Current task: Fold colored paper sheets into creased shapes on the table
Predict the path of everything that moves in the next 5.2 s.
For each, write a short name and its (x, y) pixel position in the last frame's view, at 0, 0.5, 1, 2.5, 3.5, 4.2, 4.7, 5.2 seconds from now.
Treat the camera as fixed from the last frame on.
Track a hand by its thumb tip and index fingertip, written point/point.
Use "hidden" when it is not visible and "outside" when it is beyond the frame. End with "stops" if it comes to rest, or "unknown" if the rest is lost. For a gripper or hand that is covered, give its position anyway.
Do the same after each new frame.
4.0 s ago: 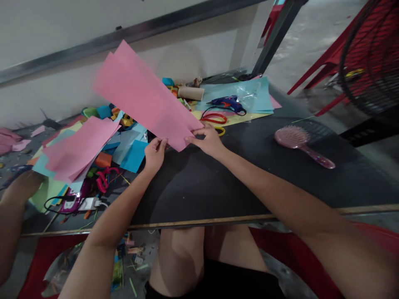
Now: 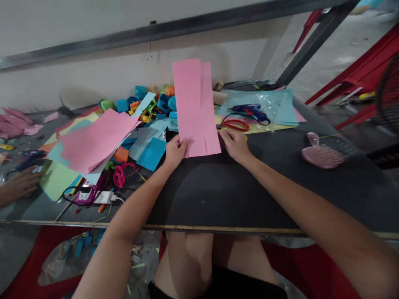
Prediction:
pink paper sheets: (196, 110) (201, 104) (207, 96) (202, 120) (198, 130) (202, 123) (201, 121) (197, 124)
left hand: (189, 138)/(187, 140) (190, 136)/(189, 140) (190, 138)/(188, 142) (188, 138)/(186, 145) (187, 137)/(184, 145) (191, 141)/(183, 131) (211, 158)/(191, 131) (206, 160)/(194, 134)
right hand: (217, 130)/(215, 140) (202, 142)/(202, 143) (203, 141)/(202, 140) (201, 147)/(199, 141) (200, 146)/(198, 143) (203, 140)/(202, 138) (204, 140)/(203, 140) unknown

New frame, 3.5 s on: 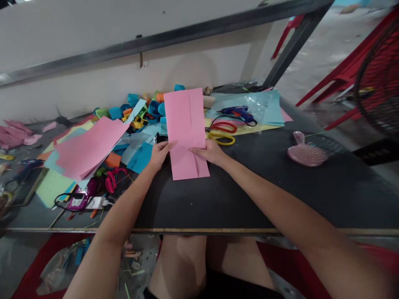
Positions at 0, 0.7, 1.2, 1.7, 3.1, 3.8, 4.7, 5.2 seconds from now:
pink paper sheets: (186, 135) (190, 127) (188, 126) (185, 129) (186, 123) (196, 131) (226, 95) (230, 94)
left hand: (175, 142)/(174, 150) (179, 145)/(174, 136) (199, 162)/(179, 136) (196, 163)/(183, 139) (152, 138)/(155, 138) (169, 141)/(171, 142) (186, 155)/(167, 131) (186, 158)/(168, 130)

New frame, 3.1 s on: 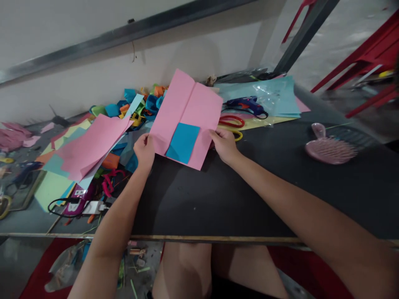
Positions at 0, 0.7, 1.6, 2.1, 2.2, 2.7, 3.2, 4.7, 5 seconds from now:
pink paper sheets: (187, 119) (198, 128) (232, 84) (237, 82) (245, 80) (250, 85) (242, 88) (214, 98) (205, 109)
small blue paper rectangle: (183, 143) (183, 149) (186, 136) (189, 142) (188, 139) (144, 138) (134, 149) (141, 147) (141, 147)
left hand: (150, 136)/(154, 136) (169, 140)/(171, 140) (187, 154)/(166, 128) (188, 157)/(167, 127) (181, 151)/(165, 125) (127, 141)/(133, 135) (159, 140)/(155, 135) (69, 144)/(65, 135) (181, 131)/(181, 132)
right hand: (206, 130)/(206, 137) (206, 130)/(205, 137) (213, 128)/(209, 134) (214, 127)/(212, 136) (219, 124)/(216, 134) (231, 118)/(224, 126) (225, 119)/(221, 129) (210, 127)/(207, 132) (213, 125)/(209, 129)

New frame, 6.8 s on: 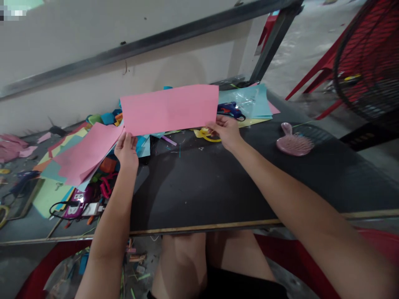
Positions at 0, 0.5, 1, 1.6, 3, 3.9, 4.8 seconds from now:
pink paper sheets: (170, 110) (185, 114) (184, 113) (197, 122) (190, 116) (189, 112) (182, 148)
left hand: (129, 132)/(127, 132) (156, 142)/(152, 142) (158, 144)/(154, 138) (164, 142)/(164, 148) (153, 138)/(152, 142) (152, 137)/(150, 141) (142, 140)/(136, 142)
right hand: (205, 123)/(207, 120) (226, 110)/(233, 102) (224, 110)/(225, 107) (200, 127)/(203, 127) (222, 118)/(206, 126) (227, 115)/(207, 121) (211, 127)/(220, 132)

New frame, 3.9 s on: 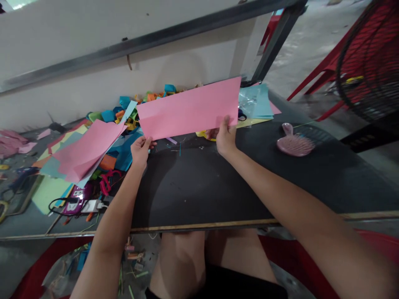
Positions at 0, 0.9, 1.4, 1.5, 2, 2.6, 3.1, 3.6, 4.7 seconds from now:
pink paper sheets: (190, 110) (182, 146) (181, 143) (182, 143) (180, 136) (174, 129) (183, 168) (176, 139) (168, 122)
left hand: (152, 135)/(150, 138) (142, 138)/(136, 139) (145, 136)/(141, 132) (145, 136)/(142, 134) (147, 136)/(143, 132) (137, 132)/(136, 135) (149, 135)/(148, 137) (169, 145)/(169, 145) (164, 141)/(162, 140)
right hand: (228, 114)/(207, 120) (212, 126)/(221, 130) (220, 111)/(209, 123) (209, 124)/(207, 126) (207, 125)/(209, 125) (206, 126)/(207, 125) (192, 145)/(186, 154) (190, 134)/(192, 146) (180, 155)/(182, 155)

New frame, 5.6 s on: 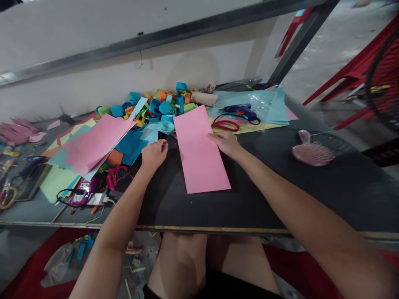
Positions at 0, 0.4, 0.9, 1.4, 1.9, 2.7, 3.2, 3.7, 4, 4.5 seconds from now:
pink paper sheets: (201, 150) (200, 153) (200, 150) (204, 129) (220, 112) (213, 119) (213, 120) (210, 123) (225, 130) (232, 137)
small blue paper rectangle: (132, 145) (132, 145) (151, 133) (180, 137) (195, 152) (195, 152) (199, 151) (203, 158) (214, 167) (207, 161)
folded blue paper strip: (130, 157) (139, 153) (150, 148) (155, 147) stops
left hand: (169, 145)/(169, 145) (149, 140)/(150, 136) (138, 130)/(136, 130) (173, 139)/(167, 135) (184, 155)/(187, 146) (190, 159)/(190, 147) (194, 160)/(193, 148) (197, 163)/(194, 153) (207, 175)/(206, 162) (199, 169)/(198, 156)
right hand: (205, 134)/(209, 142) (205, 138)/(206, 143) (207, 136)/(207, 141) (216, 125)/(216, 131) (228, 126)/(223, 128) (219, 124)/(220, 129) (213, 128)/(213, 128) (212, 129)/(212, 128) (224, 141)/(226, 148) (236, 141)/(240, 153)

